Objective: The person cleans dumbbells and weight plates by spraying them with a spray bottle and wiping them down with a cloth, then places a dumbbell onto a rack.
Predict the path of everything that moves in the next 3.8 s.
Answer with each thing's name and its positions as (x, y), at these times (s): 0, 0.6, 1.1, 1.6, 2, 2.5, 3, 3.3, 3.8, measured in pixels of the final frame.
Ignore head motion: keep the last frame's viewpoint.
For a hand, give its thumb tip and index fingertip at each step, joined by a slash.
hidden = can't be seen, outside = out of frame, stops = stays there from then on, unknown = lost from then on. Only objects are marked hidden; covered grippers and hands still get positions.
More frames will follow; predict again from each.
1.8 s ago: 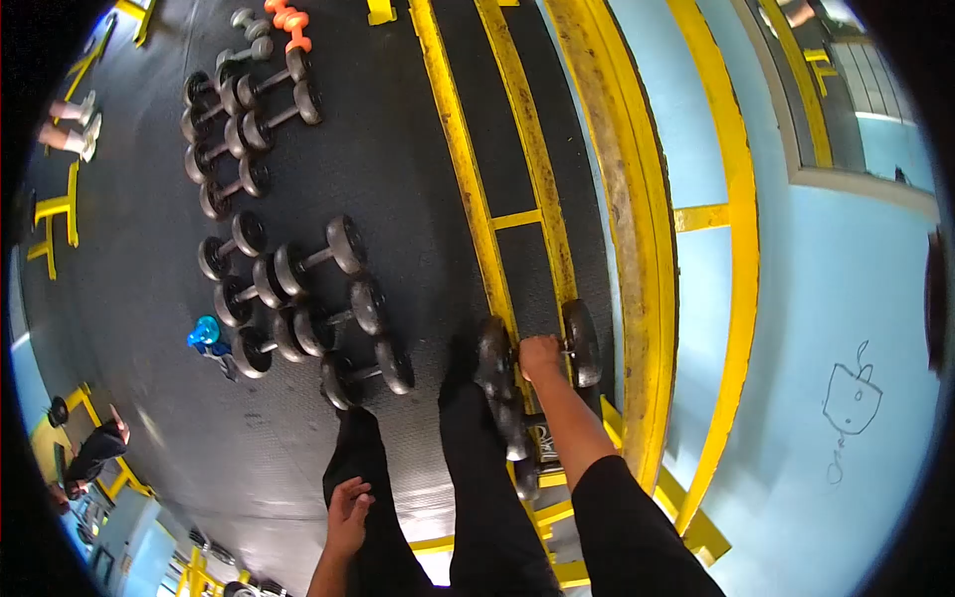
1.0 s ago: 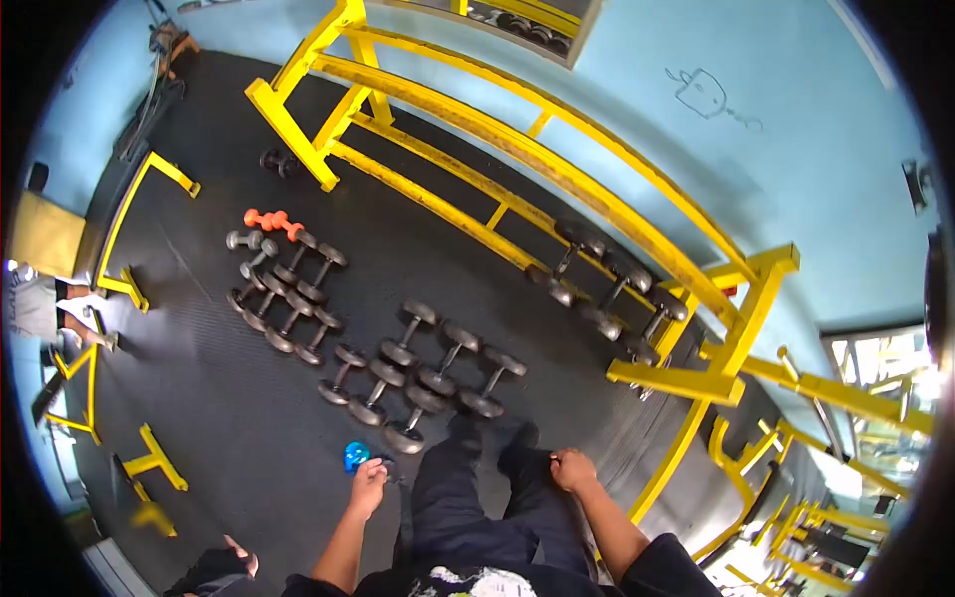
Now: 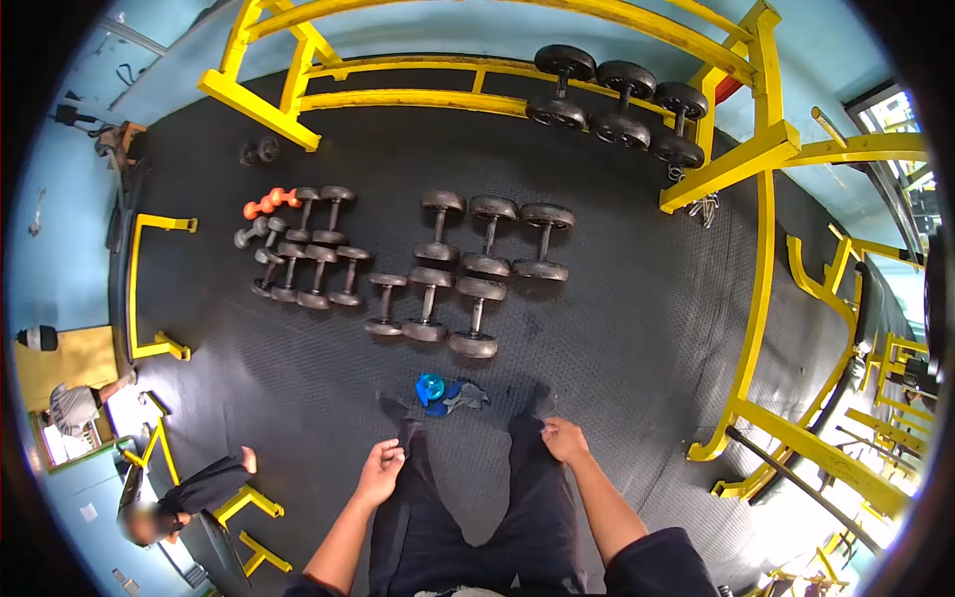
black dumbbell: (543, 243) (543, 243) (543, 240) (533, 312) (493, 406) (504, 439) (505, 443) stops
left hand: (401, 457)/(396, 443) (418, 382)/(417, 372) (454, 385)/(450, 376) (405, 410)/(407, 401) (367, 439)/(370, 428) (399, 450)/(403, 437) (409, 423)/(403, 394) (429, 408)/(413, 375) (430, 407)/(436, 389)
right hand: (545, 432)/(548, 422) (523, 300)/(528, 271) (535, 269)/(533, 262) (535, 331)/(535, 313) (491, 422)/(502, 405) (521, 452)/(521, 446) (503, 451)/(535, 463) (507, 453)/(533, 462) (510, 466)/(527, 469)

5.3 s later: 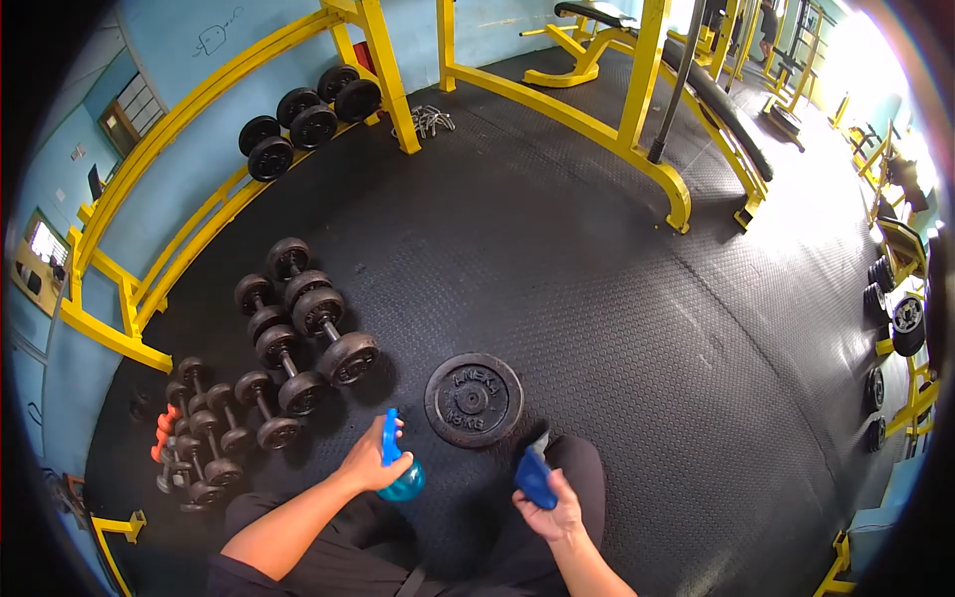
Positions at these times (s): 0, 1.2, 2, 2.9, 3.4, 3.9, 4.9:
blue spray bottle: (398, 469) (404, 436) stops
blue and gray cloth: (534, 472) (502, 406) (496, 389) (498, 409) (471, 368) (469, 375) (426, 440)
left hand: (409, 456)/(401, 427) (366, 404)/(349, 361) (370, 397)/(351, 347) (354, 399)/(340, 349) (361, 401)/(347, 351) (354, 403)/(341, 354) (379, 406)/(366, 349)
right hand: (556, 473)/(539, 463) (495, 458)/(474, 427) (458, 415)/(459, 378) (488, 428)/(484, 394) (419, 419)/(406, 393) (429, 438)/(414, 419) (471, 424)/(456, 421)

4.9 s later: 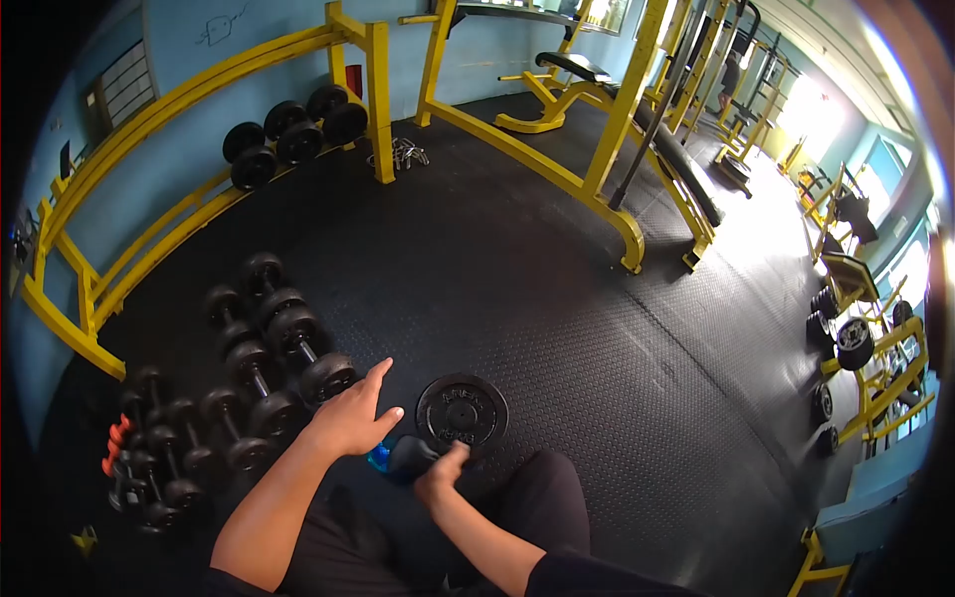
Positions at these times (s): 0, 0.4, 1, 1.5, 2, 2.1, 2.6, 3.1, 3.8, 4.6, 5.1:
black dumbbell: (461, 413) (461, 413) (456, 398) (442, 357) (422, 352) (420, 355) (434, 373) (451, 399) stops
blue spray bottle: (380, 457) (380, 457) (380, 457) (380, 457) (380, 457) (380, 457) (380, 457) (380, 457) (387, 449) (402, 487) (405, 441)
blue and gray cloth: (413, 458) (446, 463) (498, 446) (503, 447) (467, 355) (468, 357) (479, 385) (498, 407) (523, 448) (535, 452) (480, 406)
left hand: (397, 414)/(381, 362) (410, 445)/(431, 399) (462, 426)/(487, 401) (429, 328)/(433, 305) (399, 366)/(398, 361) (396, 379)/(409, 380) (403, 354)/(406, 375) (412, 365)/(402, 362) (392, 445)/(369, 420) (421, 457)/(414, 453) (412, 451)/(389, 417)
right hand: (462, 439)/(442, 438) (454, 457)/(448, 450) (497, 450)/(488, 448) (501, 447)/(492, 448) (460, 387)/(457, 360) (455, 388)/(448, 356) (454, 391)/(467, 390) (485, 394)/(482, 406) (533, 454)/(532, 442) (555, 460)/(537, 442) (473, 445)/(476, 418)

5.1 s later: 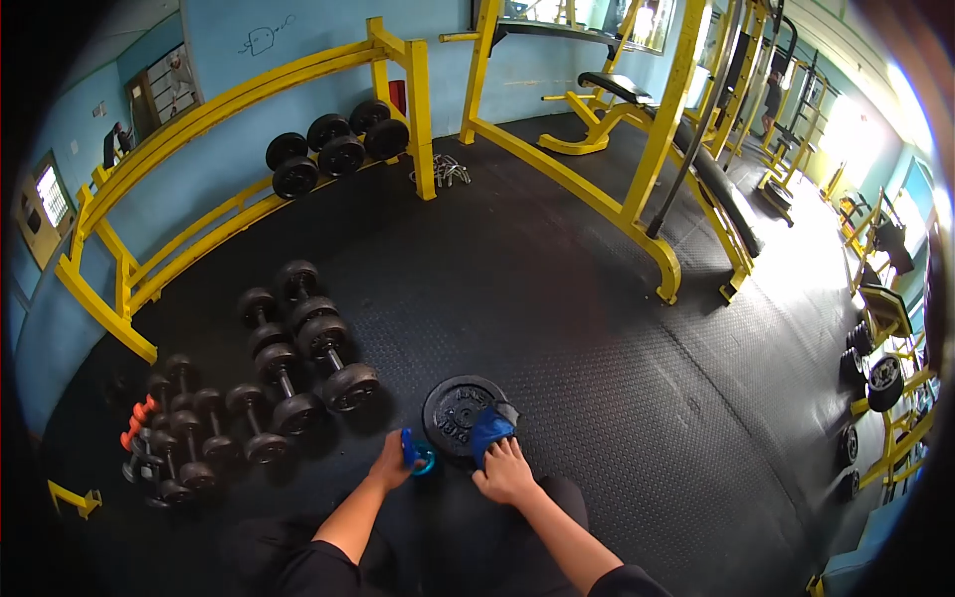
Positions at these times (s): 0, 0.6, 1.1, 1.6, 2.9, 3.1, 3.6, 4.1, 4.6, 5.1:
blue and gray cloth: (492, 430) (474, 419) (498, 424) (461, 379) (484, 377) (431, 378) (490, 441) (462, 412) (457, 402) (513, 426)
left hand: (423, 465)/(405, 430) (407, 449)/(387, 393) (388, 399)/(373, 371) (375, 395)/(368, 379) (426, 429)/(407, 403) (389, 405)/(384, 384) (407, 405)/(409, 388) (392, 404)/(394, 389) (386, 407)/(387, 393) (437, 403)/(428, 396)
right hand: (480, 467)/(487, 441) (443, 445)/(452, 424) (467, 449)/(489, 431) (421, 399)/(458, 374) (423, 388)/(439, 388) (412, 415)/(427, 407) (497, 425)/(497, 425) (447, 427)/(447, 419) (436, 469)/(438, 456) (512, 459)/(513, 434)

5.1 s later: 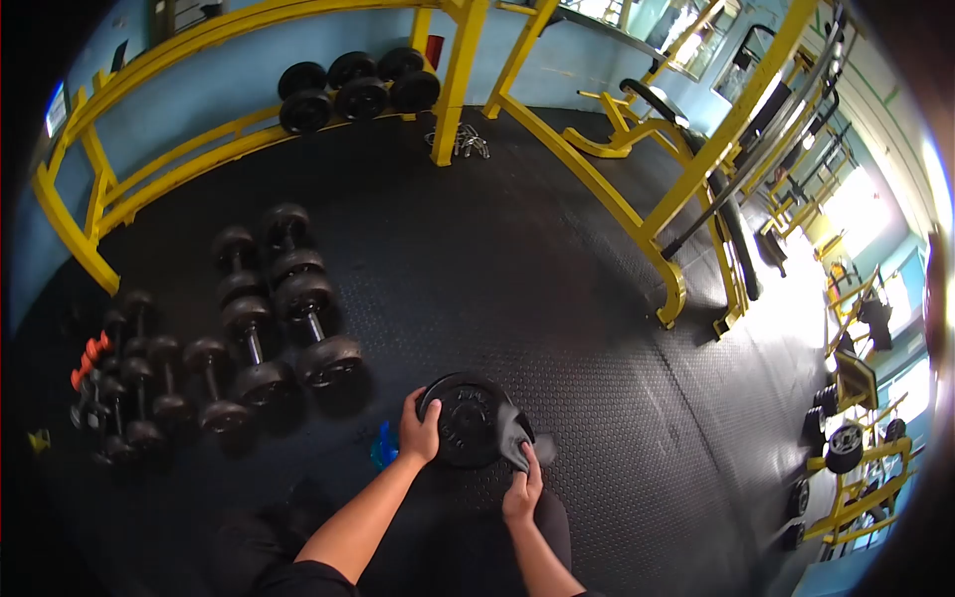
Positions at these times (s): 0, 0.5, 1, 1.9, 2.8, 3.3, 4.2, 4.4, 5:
black dumbbell: (464, 421) (477, 400) (533, 385) (463, 393) (475, 413) stops
blue and gray cloth: (518, 439) (509, 455) (534, 442) (525, 425) (540, 418) (483, 380) (462, 421) (429, 387) (455, 425)
left hand: (438, 402)/(424, 390) (463, 368)/(450, 361) (574, 383)/(576, 353) (468, 391)/(433, 336) (445, 400)/(425, 382) (443, 408)/(423, 388) (409, 396)/(426, 394) (412, 404)/(425, 404) (412, 379)/(441, 390)
right hand: (512, 475)/(517, 447) (522, 459)/(514, 454) (544, 450)/(539, 440) (509, 425)/(508, 418) (511, 438)/(528, 422) (490, 384)/(496, 389) (442, 460)/(446, 443) (416, 402)/(427, 389) (428, 450)/(440, 431)

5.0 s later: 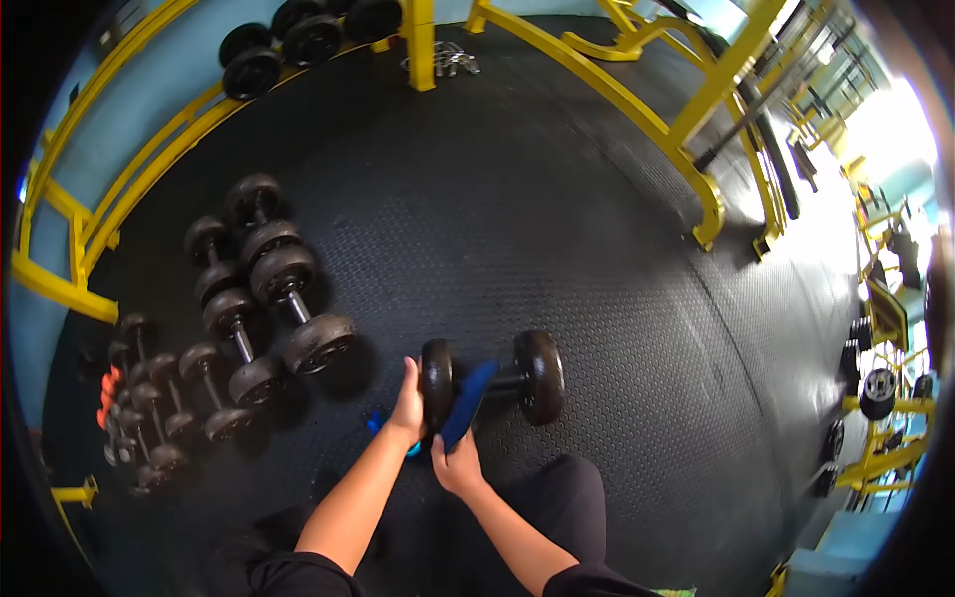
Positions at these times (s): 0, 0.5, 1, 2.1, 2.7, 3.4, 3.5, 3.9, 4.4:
black dumbbell: (492, 382) (498, 392) (494, 395) (488, 400) (474, 396) (487, 395) stops
blue and gray cloth: (467, 403) (474, 379) (468, 361) (554, 383) (541, 359) (553, 396) (551, 400) (562, 385) (525, 393)
left hand: (408, 357)/(447, 361) (425, 367)/(446, 369) (427, 375)/(441, 377) (428, 370)/(431, 369) (428, 379)/(423, 373) (428, 369)/(426, 366) (427, 369)/(424, 365) (429, 372)/(428, 368) (428, 373)/(431, 371)
right hand: (439, 437)/(451, 411) (447, 386)/(450, 365) (432, 369)/(449, 356) (526, 443)/(543, 389) (518, 408)/(518, 373) (515, 434)/(516, 417) (512, 435)/(514, 421) (515, 437)/(519, 421) (465, 404)/(465, 391)

